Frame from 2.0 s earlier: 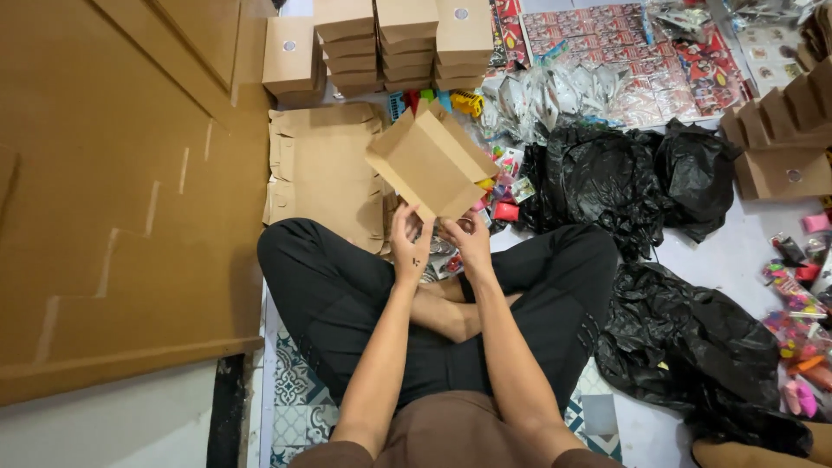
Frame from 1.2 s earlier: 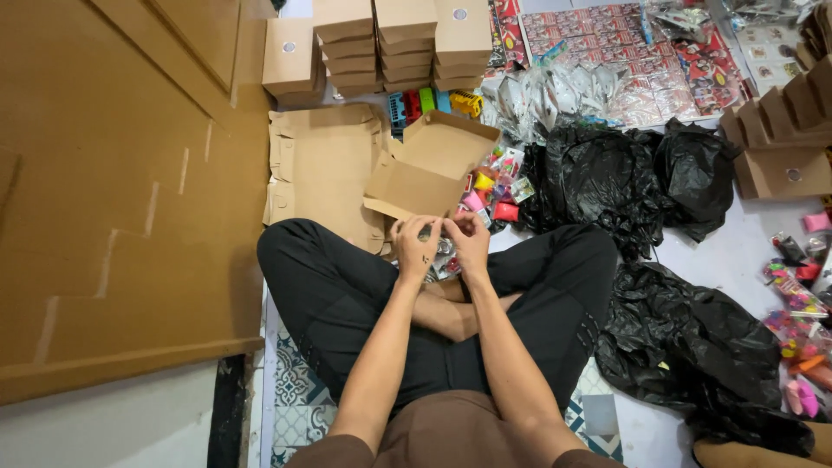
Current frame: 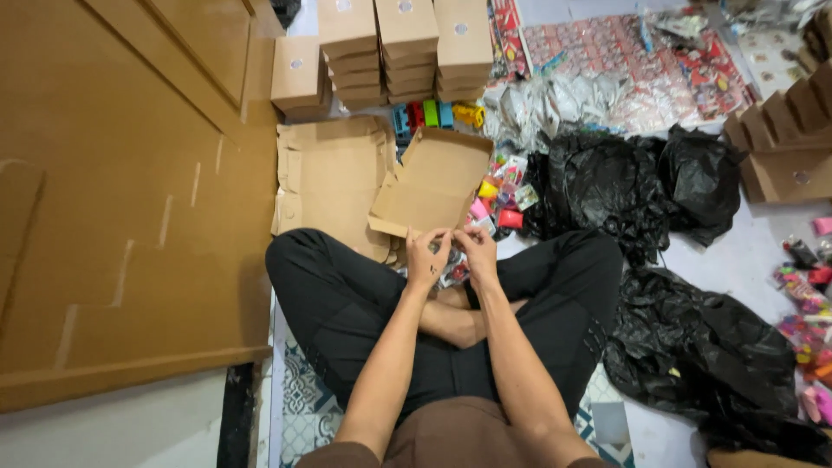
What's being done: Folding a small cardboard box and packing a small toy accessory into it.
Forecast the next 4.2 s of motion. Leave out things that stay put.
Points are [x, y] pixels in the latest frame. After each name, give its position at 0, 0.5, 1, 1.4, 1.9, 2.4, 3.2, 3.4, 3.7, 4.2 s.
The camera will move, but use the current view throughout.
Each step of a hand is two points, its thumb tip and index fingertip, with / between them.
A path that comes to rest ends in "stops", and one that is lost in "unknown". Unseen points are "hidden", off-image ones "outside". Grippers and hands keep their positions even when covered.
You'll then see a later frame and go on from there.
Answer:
brown cardboard clamshell box: [432, 185] [433, 180] [435, 189] [450, 215] [484, 252] [503, 248] [521, 257] [521, 257] [519, 257] [501, 245]
left hand: [449, 231]/[450, 232] [454, 226]/[459, 220] [464, 207]/[461, 196] [463, 203]/[450, 176] [494, 215]/[490, 198] [475, 190]/[470, 180] [491, 200]/[499, 194] [488, 201]/[497, 193] [488, 204]/[496, 194] [482, 204]/[490, 192]
right hand: [454, 229]/[462, 227] [461, 219]/[468, 216] [476, 202]/[475, 192] [467, 215]/[480, 186] [511, 203]/[509, 189] [493, 202]/[498, 201] [503, 204]/[515, 195] [501, 204]/[513, 195] [501, 206]/[510, 197] [494, 209]/[502, 201]

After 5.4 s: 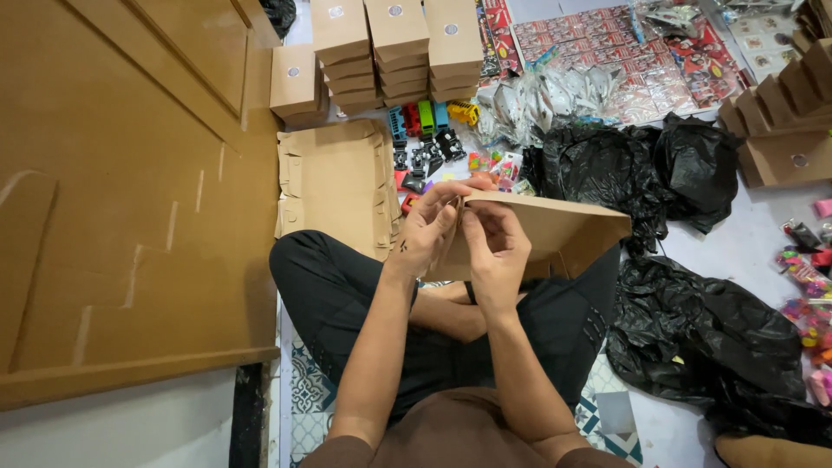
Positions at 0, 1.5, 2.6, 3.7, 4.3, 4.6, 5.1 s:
brown cardboard clamshell box: [523, 239] [476, 209] [490, 221] [446, 191] [437, 186] [434, 227] [463, 236]
left hand: [456, 207]/[473, 189] [442, 201]/[437, 195] [421, 195]/[444, 204] [414, 198]/[424, 183] [400, 190]/[400, 152] [408, 206]/[439, 179] [467, 183]/[489, 165]
right hand: [466, 214]/[470, 202] [442, 221]/[446, 207] [436, 227]/[440, 215] [443, 219]/[437, 221] [431, 235]/[430, 220] [482, 204]/[503, 175] [495, 206]/[499, 183]

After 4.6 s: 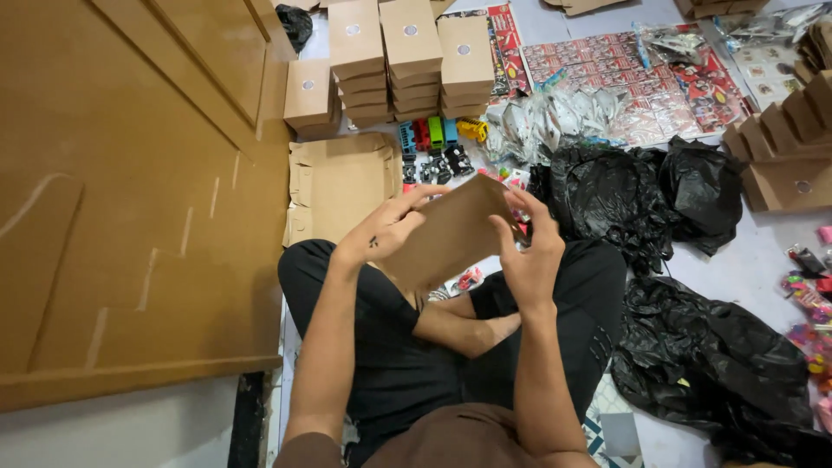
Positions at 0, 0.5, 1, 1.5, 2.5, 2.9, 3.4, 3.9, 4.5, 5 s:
brown cardboard clamshell box: [442, 238] [470, 248] [477, 242] [412, 243] [392, 291] [394, 293] [399, 291] [398, 288] stops
left hand: [417, 216]/[448, 192] [476, 196]/[498, 179] [485, 215]/[501, 197] [499, 182]/[506, 155] [441, 228]/[436, 230] [442, 230]/[435, 231] [442, 231]/[439, 225] stops
right hand: [490, 217]/[511, 189] [502, 220]/[507, 198] [529, 215]/[528, 204] [510, 220]/[501, 202] [449, 228]/[450, 229] [454, 224]/[455, 216] [461, 223]/[464, 220] [453, 224]/[456, 216] stops

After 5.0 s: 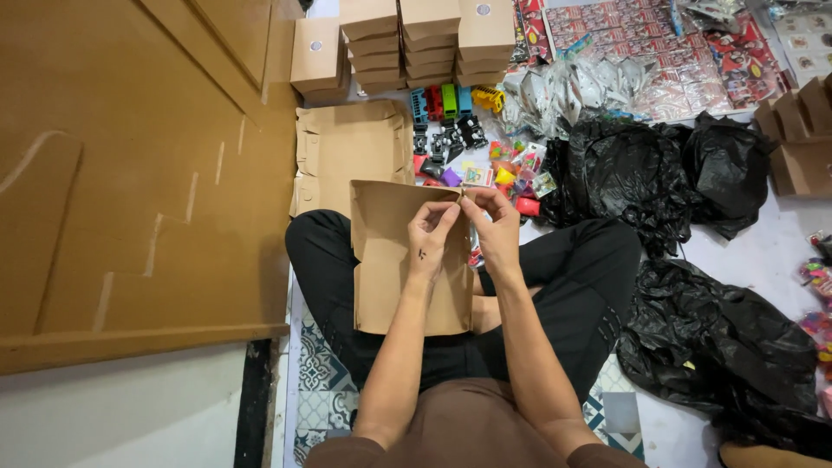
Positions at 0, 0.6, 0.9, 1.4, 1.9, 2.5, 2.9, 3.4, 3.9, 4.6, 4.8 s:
brown cardboard clamshell box: [411, 260] [405, 260] [406, 261] [407, 261] [414, 259] [414, 260] [416, 266] [423, 265] [424, 261] [463, 214] [471, 204]
left hand: [459, 209]/[455, 204] [453, 206]/[450, 199] [449, 206]/[451, 199] [447, 207]/[448, 201] [448, 207]/[450, 203] [451, 203]/[454, 199] [454, 208]/[456, 206] [471, 208]/[466, 205] [463, 202]/[458, 204] [392, 202]/[395, 198] [396, 199]/[394, 185]
right hand: [461, 202]/[467, 189] [461, 201]/[467, 199] [457, 208]/[460, 201] [458, 207]/[460, 201] [460, 206]/[460, 202] [461, 209]/[464, 201] [465, 207]/[461, 197] [465, 203]/[469, 197] [459, 231]/[461, 181] [509, 208]/[540, 163] [522, 204]/[550, 163]

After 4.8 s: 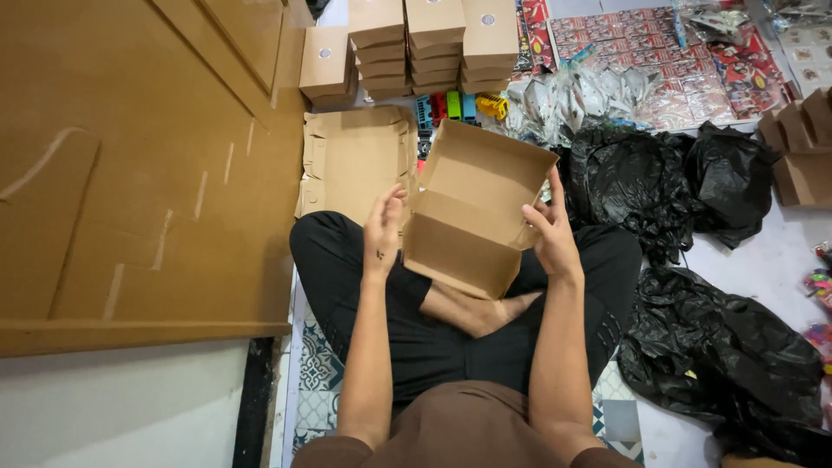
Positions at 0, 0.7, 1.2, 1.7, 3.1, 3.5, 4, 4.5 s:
brown cardboard clamshell box: [476, 208] [484, 207] [444, 172] [472, 178] [496, 206] [486, 180] [493, 179] [477, 195]
left hand: [401, 201]/[400, 188] [436, 212]/[428, 205] [403, 194]/[392, 183] [406, 207]/[418, 190] [466, 172]/[470, 162] [472, 200]/[477, 187] [457, 213]/[463, 186] [432, 196]/[428, 189]
right hand: [526, 208]/[554, 169] [566, 193]/[551, 173] [525, 201]/[527, 179] [559, 190]/[558, 178] [554, 191]/[559, 179] [480, 186]/[486, 175] [470, 198]/[471, 186] [458, 203]/[456, 193]

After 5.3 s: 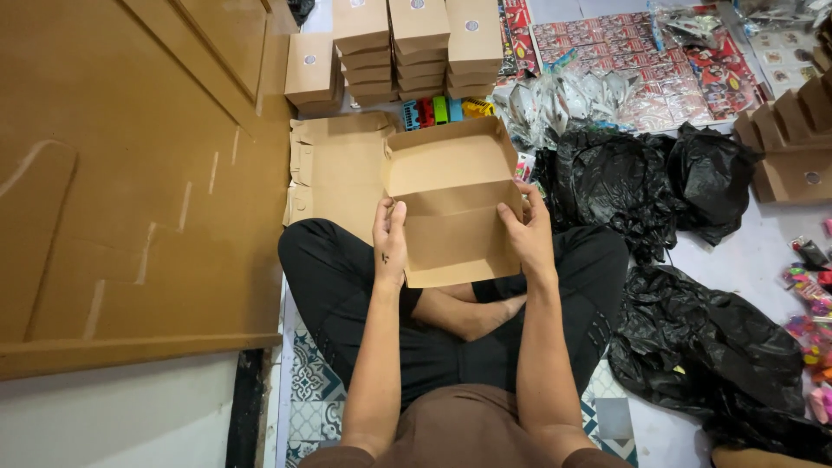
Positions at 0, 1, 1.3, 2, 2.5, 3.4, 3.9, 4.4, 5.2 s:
brown cardboard clamshell box: [455, 202] [442, 197] [442, 191] [438, 201] [441, 207] [395, 219] [380, 225] [375, 222] [360, 224]
left hand: [400, 206]/[401, 201] [415, 219]/[398, 201] [416, 209]/[386, 197] [381, 198]/[380, 202] [398, 208]/[387, 200] [445, 228]/[443, 214] [414, 218]/[421, 215] [416, 214]/[415, 216] [420, 216]/[413, 219]
right hand: [500, 206]/[509, 184] [493, 213]/[496, 192] [494, 207]/[495, 201] [520, 200]/[495, 191] [486, 208]/[484, 201] [434, 221]/[435, 222] [432, 218]/[432, 213] [442, 214]/[441, 215] [424, 222]/[423, 215]

